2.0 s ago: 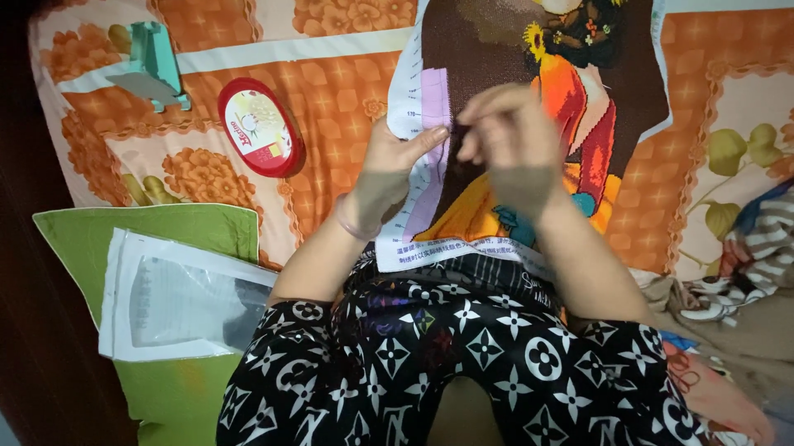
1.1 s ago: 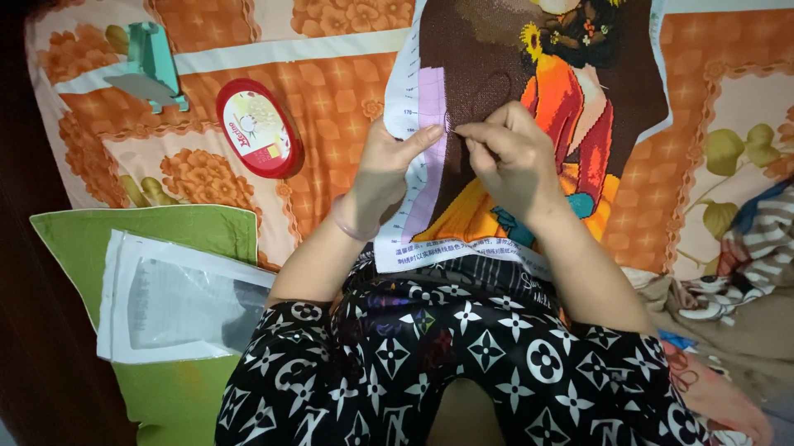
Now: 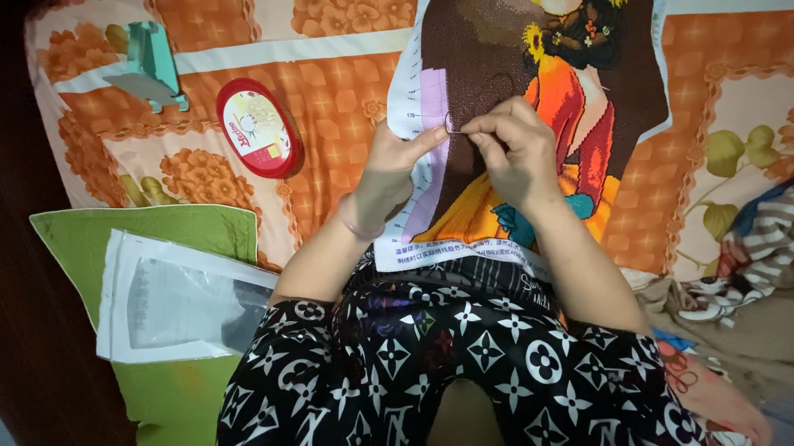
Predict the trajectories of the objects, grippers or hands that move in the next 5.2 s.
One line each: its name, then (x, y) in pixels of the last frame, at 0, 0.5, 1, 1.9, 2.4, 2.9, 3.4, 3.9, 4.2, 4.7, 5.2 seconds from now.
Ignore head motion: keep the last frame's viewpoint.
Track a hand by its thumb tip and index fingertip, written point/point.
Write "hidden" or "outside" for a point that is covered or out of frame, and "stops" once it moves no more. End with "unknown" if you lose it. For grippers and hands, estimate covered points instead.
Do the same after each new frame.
right hand: (476, 127)/(467, 128) (453, 122)/(447, 131) (528, 292)/(530, 307) (475, 125)/(462, 125) (479, 118)/(469, 121) (480, 120)/(468, 122) (481, 119)/(467, 123) (482, 119)/(469, 122) (480, 121)/(470, 122) (454, 117)/(448, 124) (545, 293)/(540, 308)

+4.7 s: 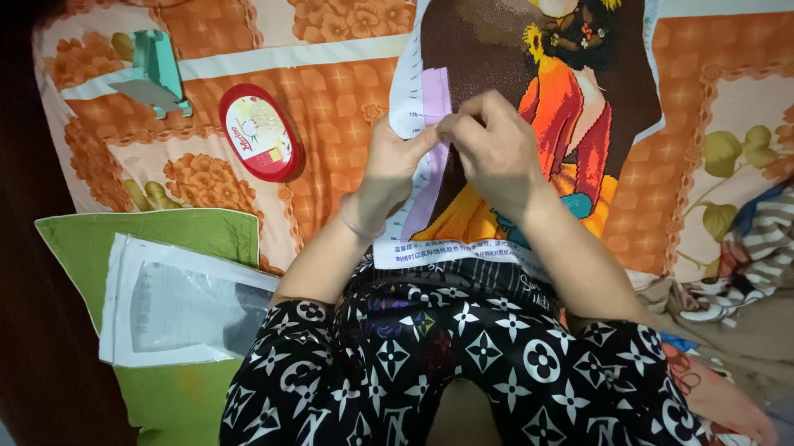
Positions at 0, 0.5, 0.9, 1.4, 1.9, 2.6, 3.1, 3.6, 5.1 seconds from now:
cross-stitch fabric with woman portrait: (527, 99) (524, 98) (525, 99) (526, 98) (528, 99) (527, 101) (520, 102) (511, 95) (490, 90)
sewing needle with dark thread: (457, 127) (458, 125) (458, 124) (453, 127) (454, 124) (456, 127) (575, 126) hidden hidden
left hand: (453, 125)/(442, 105) (447, 117)/(441, 97) (453, 117)/(438, 101) (453, 118)/(440, 104) (454, 117)/(443, 96) (456, 123)/(444, 100) (440, 126)/(436, 104) (424, 119)/(410, 77) (390, 172)/(381, 149)
right hand: (451, 120)/(446, 126) (540, 291)/(537, 306) (480, 129)/(470, 125) (478, 131)/(465, 127) (480, 121)/(467, 124) (468, 123)/(462, 123) (617, 126)/(613, 111) (497, 134)/(491, 136) (441, 234)/(430, 233)

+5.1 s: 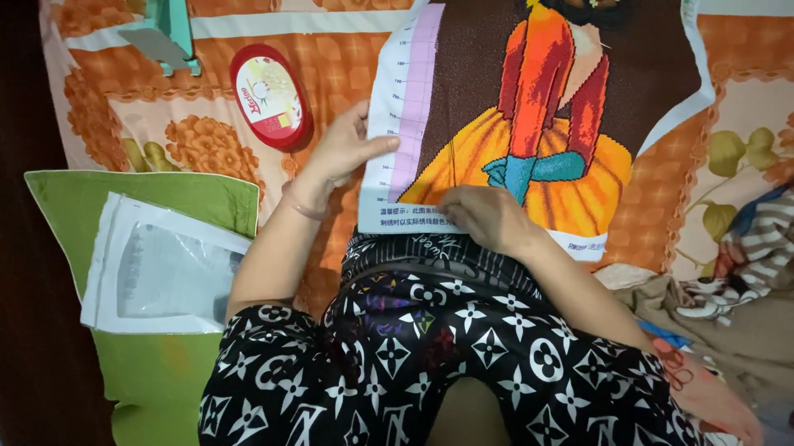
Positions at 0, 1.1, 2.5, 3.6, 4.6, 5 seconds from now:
cross-stitch fabric with woman portrait: (512, 57) (520, 60) (527, 68) (532, 68) (533, 68) (540, 80)
left hand: (405, 136)/(396, 115) (423, 143)/(417, 120) (435, 108)/(425, 85) (442, 76)/(436, 53) (440, 80)/(435, 55) (450, 98)/(446, 84)
right hand: (450, 205)/(439, 205) (458, 184)/(450, 180) (447, 188)/(438, 189) (453, 182)/(442, 189) (452, 182)/(441, 187) (522, 169)/(505, 170)

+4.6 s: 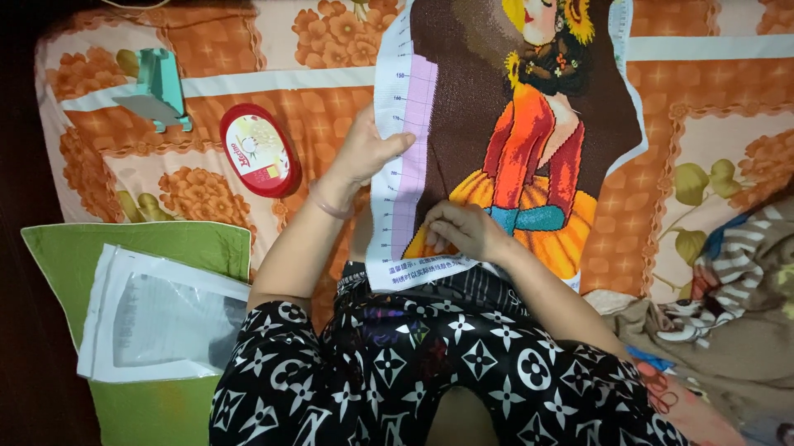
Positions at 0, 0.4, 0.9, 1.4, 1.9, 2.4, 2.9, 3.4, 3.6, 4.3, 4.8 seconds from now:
cross-stitch fabric with woman portrait: (501, 124) (508, 135) (517, 142) (517, 133) (517, 134) (523, 134) (523, 133) (521, 132) (522, 133) (514, 133) (518, 128)
left hand: (417, 135)/(411, 114) (427, 152)/(423, 140) (436, 151)/(440, 125) (440, 147)/(439, 121) (443, 147)/(436, 126) (448, 146)/(444, 125) (450, 146)/(444, 125) (452, 148)/(446, 126) (454, 146)/(446, 122) (443, 141)/(439, 116) (447, 135)/(438, 117)
right hand: (435, 224)/(425, 228) (496, 218)/(480, 220) (487, 270)/(475, 284) (479, 152)/(469, 148) (471, 151)/(459, 148) (472, 148)/(463, 147) (478, 147)/(466, 149) (454, 148)/(447, 147) (448, 141)/(444, 145) (589, 157)/(580, 165) (474, 154)/(467, 152)

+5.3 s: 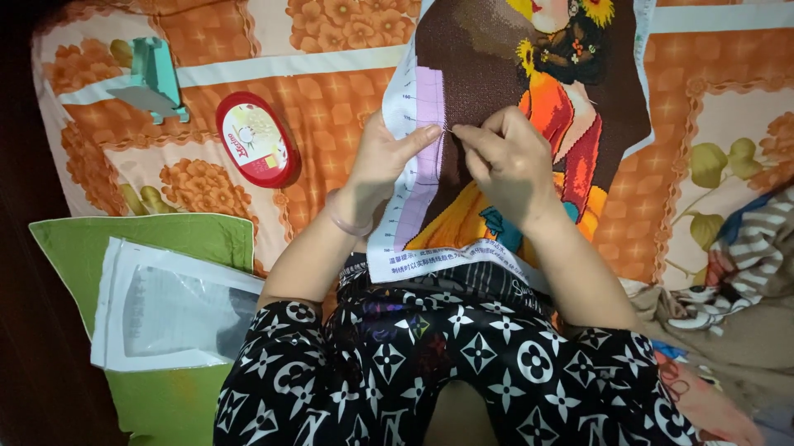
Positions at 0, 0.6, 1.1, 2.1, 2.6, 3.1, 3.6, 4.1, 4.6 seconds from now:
right hand: (473, 131)/(458, 131) (473, 124)/(463, 126) (475, 125)/(464, 126) (504, 200)/(492, 214) (477, 127)/(463, 124) stops

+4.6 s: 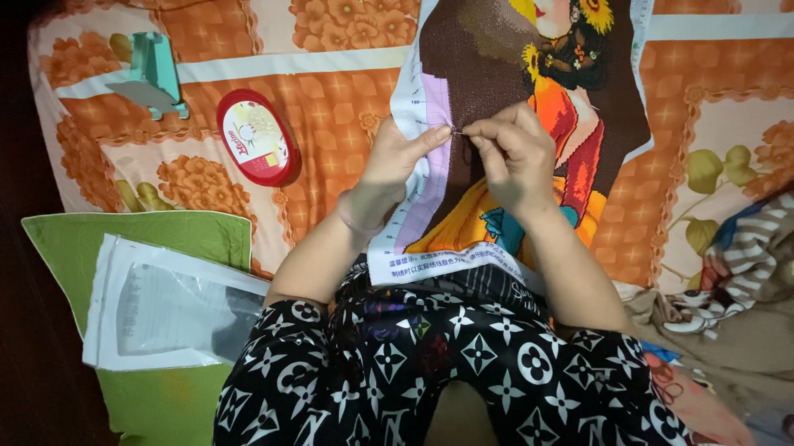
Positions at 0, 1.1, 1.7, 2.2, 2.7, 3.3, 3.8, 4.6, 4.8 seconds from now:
right hand: (478, 128)/(468, 128) (553, 79)/(555, 82) (584, 244)/(535, 225) (476, 149)/(473, 146) (480, 134)/(463, 128) (478, 127)/(466, 130) (479, 126)/(466, 127) (484, 126)/(470, 129) (486, 124)/(468, 128)

